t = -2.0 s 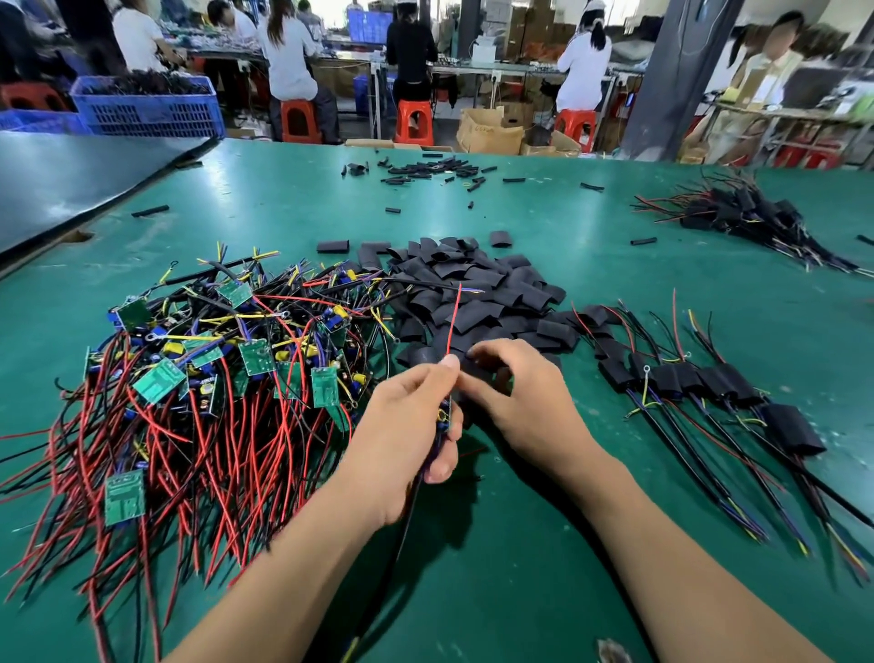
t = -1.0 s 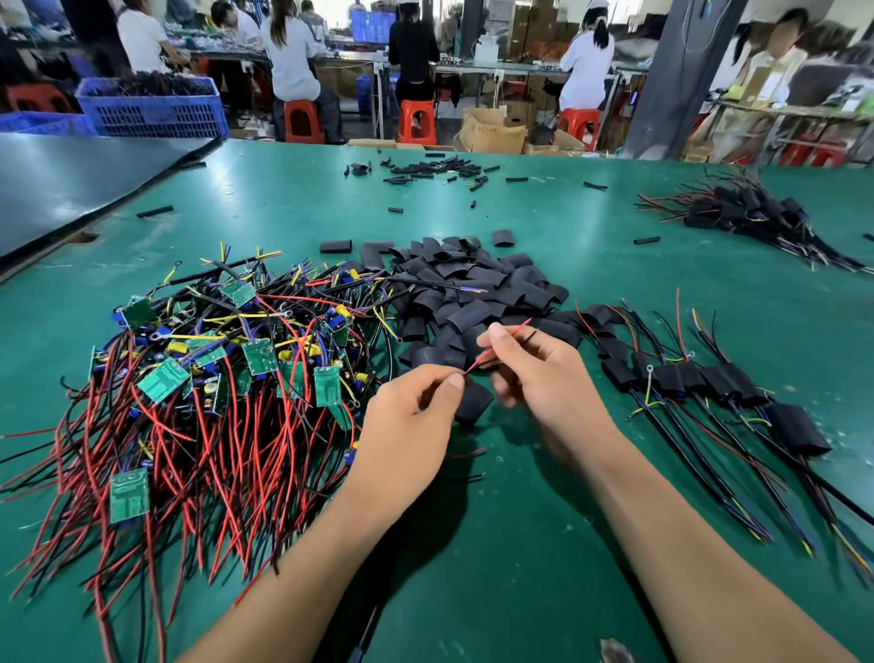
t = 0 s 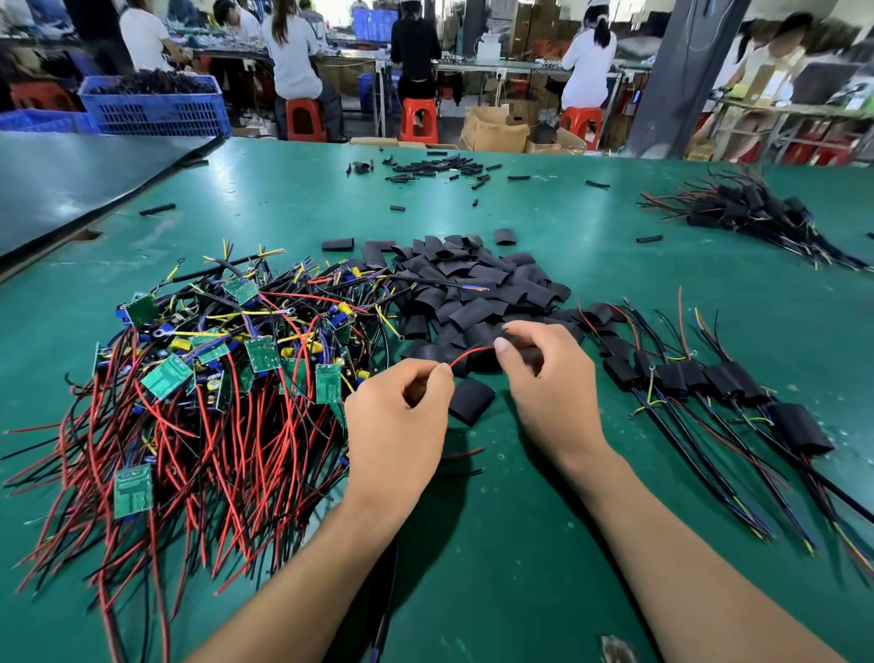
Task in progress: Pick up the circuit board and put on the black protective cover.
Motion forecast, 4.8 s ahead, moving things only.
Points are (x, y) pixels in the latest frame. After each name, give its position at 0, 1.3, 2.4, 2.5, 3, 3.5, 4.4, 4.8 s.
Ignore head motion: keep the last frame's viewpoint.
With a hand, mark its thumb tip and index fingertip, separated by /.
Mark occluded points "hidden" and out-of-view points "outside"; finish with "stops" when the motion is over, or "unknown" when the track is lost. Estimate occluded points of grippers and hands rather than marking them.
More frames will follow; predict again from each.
black protective sleeve: hidden (507, 347) (442, 363) (443, 359) (438, 356) (468, 344) (491, 320) (497, 328)
left hand: (438, 366)/(454, 376) (426, 353)/(441, 363) (424, 351)/(439, 390) (421, 349)/(435, 394) (423, 355)/(445, 389) (443, 362)/(459, 368) (444, 374)/(452, 343) (449, 364)/(460, 351)
right hand: (507, 336)/(499, 332) (492, 335)/(485, 318) (443, 381)/(435, 345) (443, 373)/(438, 348) (433, 384)/(431, 351) (457, 358)/(460, 339) (478, 330)/(478, 321) (497, 324)/(487, 321)

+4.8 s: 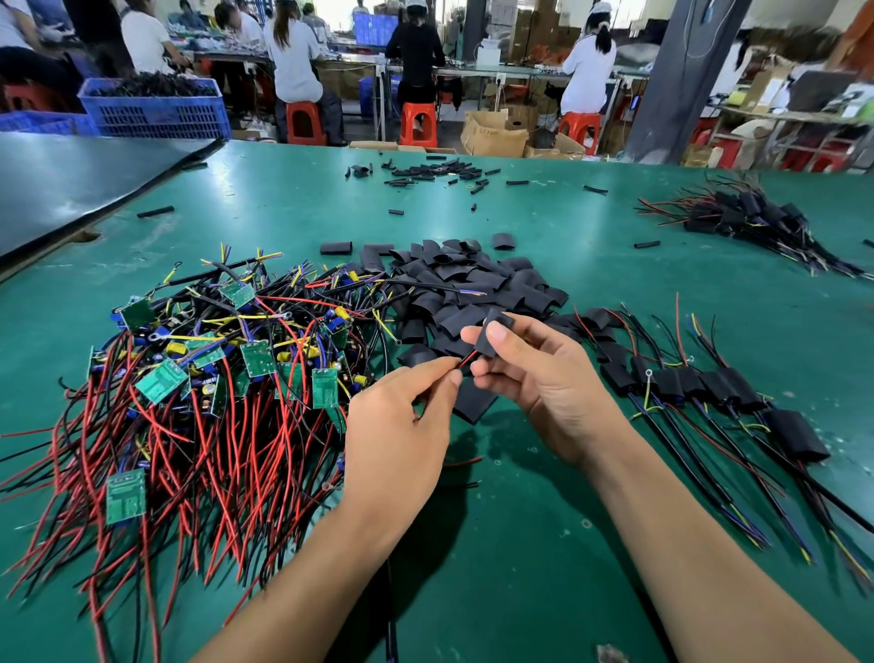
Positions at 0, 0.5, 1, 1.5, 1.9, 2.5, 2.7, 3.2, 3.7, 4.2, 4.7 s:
small circuit board with wires: (427, 403) (415, 391) (414, 391) (421, 394) (444, 400) (464, 403) (467, 400) (469, 386) (466, 368) (467, 363) (468, 374)
black protective sleeve: (493, 334) (521, 321) (515, 322) (496, 336) (500, 347) (495, 358) (486, 365) (495, 360) (491, 346) (490, 345) (485, 360)
left hand: (446, 370)/(456, 357) (431, 363)/(447, 369) (431, 362)/(449, 377) (440, 368)/(453, 381) (459, 369)/(468, 374) (456, 378)/(466, 374) (459, 376)/(456, 380) (475, 399)/(469, 376) (465, 380)/(470, 362) (457, 373)/(472, 362) (457, 381)/(477, 375)
right hand: (493, 330)/(484, 327) (525, 314)/(527, 327) (508, 325)/(510, 314) (480, 342)/(488, 329) (486, 343)/(490, 339) (484, 351)/(493, 355) (472, 361)/(471, 358) (479, 349)/(485, 340) (505, 327)/(479, 336) (492, 326)/(490, 349) (485, 336)/(484, 358)

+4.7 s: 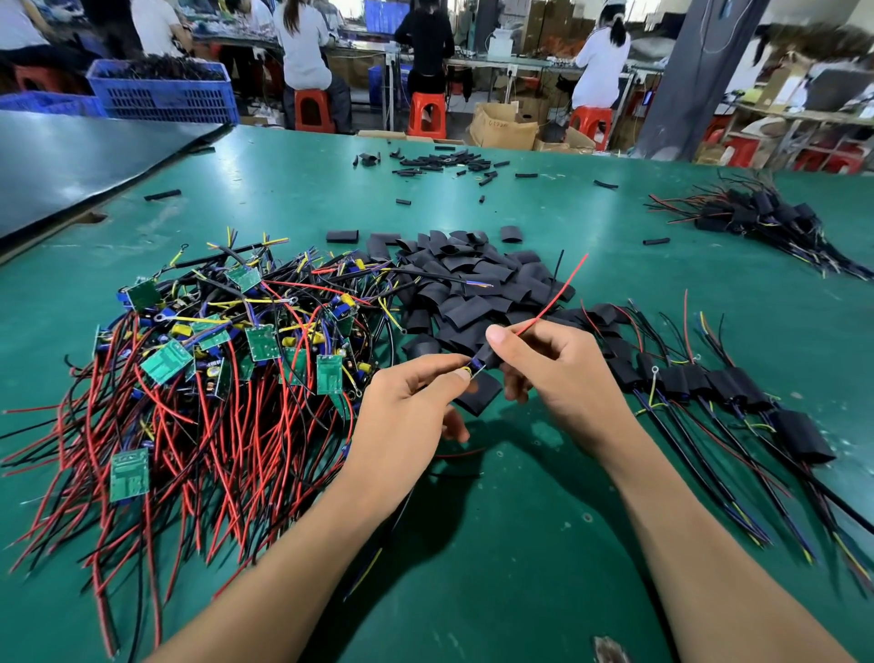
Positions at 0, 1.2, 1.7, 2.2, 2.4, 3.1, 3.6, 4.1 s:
black protective sleeve: (492, 351) (480, 345) (473, 348) (473, 348) (481, 354) (483, 353) (462, 357) (477, 351)
left hand: (462, 371)/(483, 366) (455, 364)/(466, 354) (457, 365)/(454, 358) (466, 367)/(444, 372) (472, 375)/(466, 381) (473, 378)/(479, 390) (456, 372)/(468, 400) (463, 367)/(467, 380)
right hand: (492, 327)/(490, 349) (483, 320)/(465, 346) (482, 321)/(452, 320) (477, 328)/(447, 321) (487, 323)/(457, 320) (488, 326)/(463, 323) (466, 337)/(446, 332) (484, 332)/(472, 348)

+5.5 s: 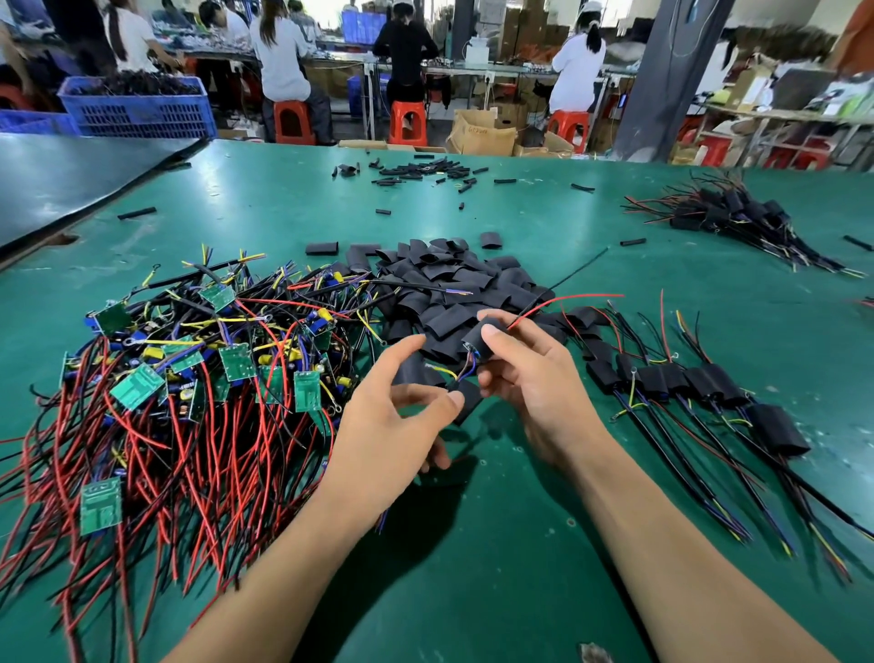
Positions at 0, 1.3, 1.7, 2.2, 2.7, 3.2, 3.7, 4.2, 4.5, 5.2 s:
small circuit board with wires: (478, 343) (515, 331) (586, 306) (603, 365) stops
black protective sleeve: (482, 338) (518, 330) (587, 307) (603, 365) stops
small circuit board with wires: hidden hidden hidden hidden hidden hidden (416, 397) (426, 390) (428, 392) (408, 340)
left hand: (459, 395)/(435, 337) (444, 392)/(431, 355) (432, 384)/(360, 311) (437, 390)/(393, 326) (416, 435)/(442, 401) (392, 430)/(418, 389) (381, 411)/(405, 385) (393, 396)/(418, 380) (396, 394)/(422, 380) (419, 354)/(433, 361)
right hand: (482, 332)/(474, 321) (515, 319)/(514, 315) (587, 298)/(569, 299) (657, 343)/(602, 335) (639, 350)/(598, 336) (488, 342)/(481, 346) (428, 409)/(408, 388) (417, 427)/(402, 412) (420, 409)/(415, 398) (434, 396)/(429, 373)

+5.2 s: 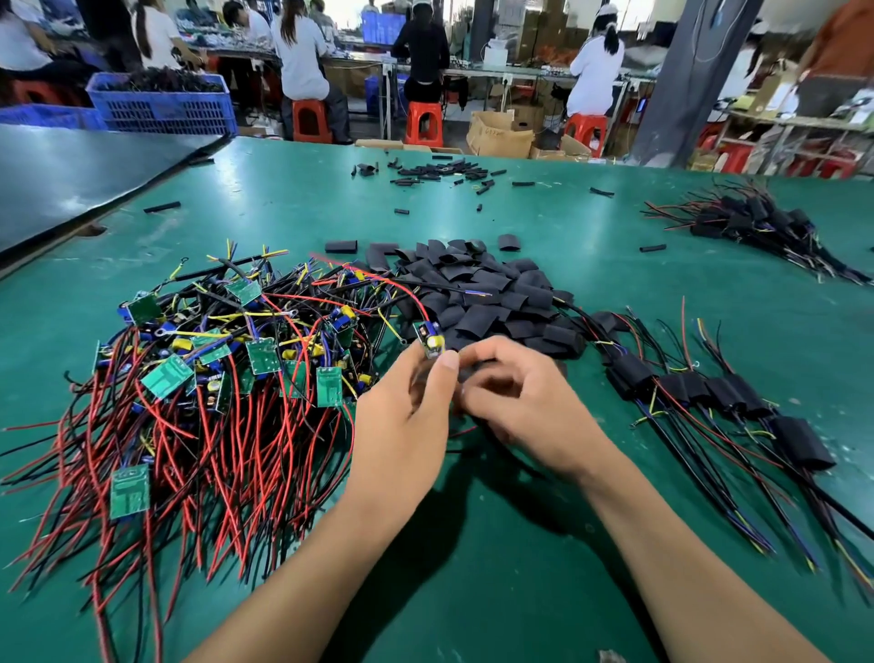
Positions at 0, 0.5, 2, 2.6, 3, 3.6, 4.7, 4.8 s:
small circuit board with wires: (432, 339) (421, 351) (439, 405) (447, 421) (440, 437) (434, 454) (431, 461) (430, 465)
black protective sleeve: hidden (485, 401) (464, 371) (527, 324) (529, 322) (529, 323) (480, 346) (480, 350)
left hand: (443, 354)/(455, 361) (422, 362)/(430, 360) (452, 360)/(476, 378) (459, 387)/(483, 385) (454, 374)/(476, 365) (450, 374)/(463, 353) (457, 375)/(469, 390) (461, 375)/(470, 393)
right hand: (456, 395)/(451, 372) (458, 415)/(473, 383) (476, 372)/(448, 349) (539, 320)/(533, 330) (540, 319)/(530, 328) (540, 319)/(532, 328) (483, 347)/(483, 347) (481, 349)/(477, 344)

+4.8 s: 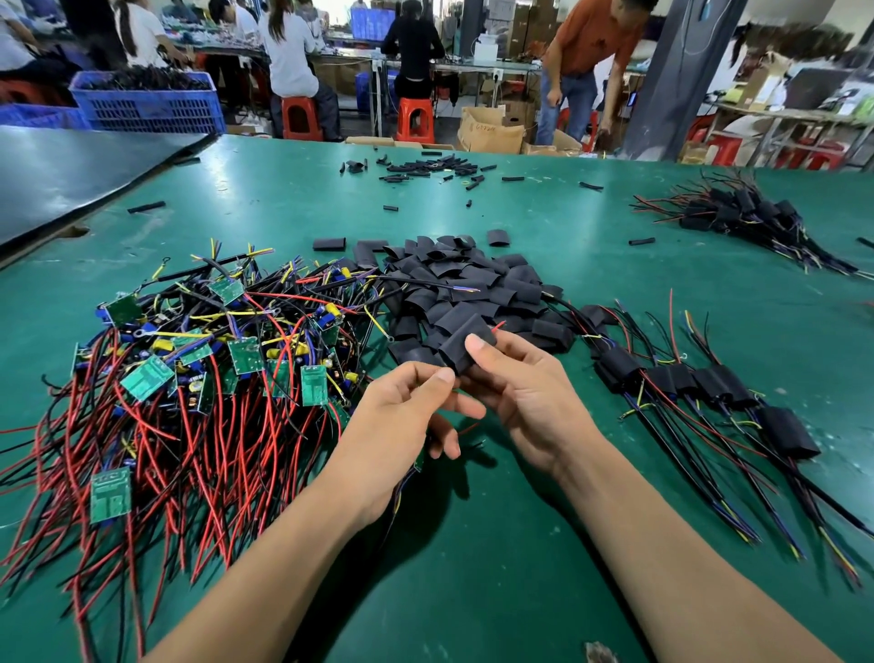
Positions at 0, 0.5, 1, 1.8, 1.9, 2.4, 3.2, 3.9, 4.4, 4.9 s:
small circuit board with wires: (417, 461) (487, 412) (463, 378) (451, 370) (450, 370) (453, 377) (453, 364) (453, 363) (454, 358) (465, 349)
black protective sleeve: (466, 344) (534, 316) (490, 334) (477, 338) (476, 338) (469, 344) (467, 348) (460, 356) (460, 353) (471, 346)
left hand: (446, 370)/(456, 388) (472, 400)/(480, 398) (450, 377)/(468, 373) (437, 367)/(437, 367) (436, 367)/(436, 367) (440, 370)/(432, 369) (448, 382)/(427, 360) (444, 376)/(418, 360) (450, 378)/(429, 369) (433, 382)/(439, 372)
right hand: (466, 344)/(462, 339) (529, 314)/(538, 312) (489, 334)/(484, 332) (482, 337)/(473, 334) (479, 340)/(471, 335) (467, 343)/(460, 340) (467, 345)/(465, 351) (462, 354)/(451, 352) (459, 352)/(454, 355) (475, 351)/(459, 332)

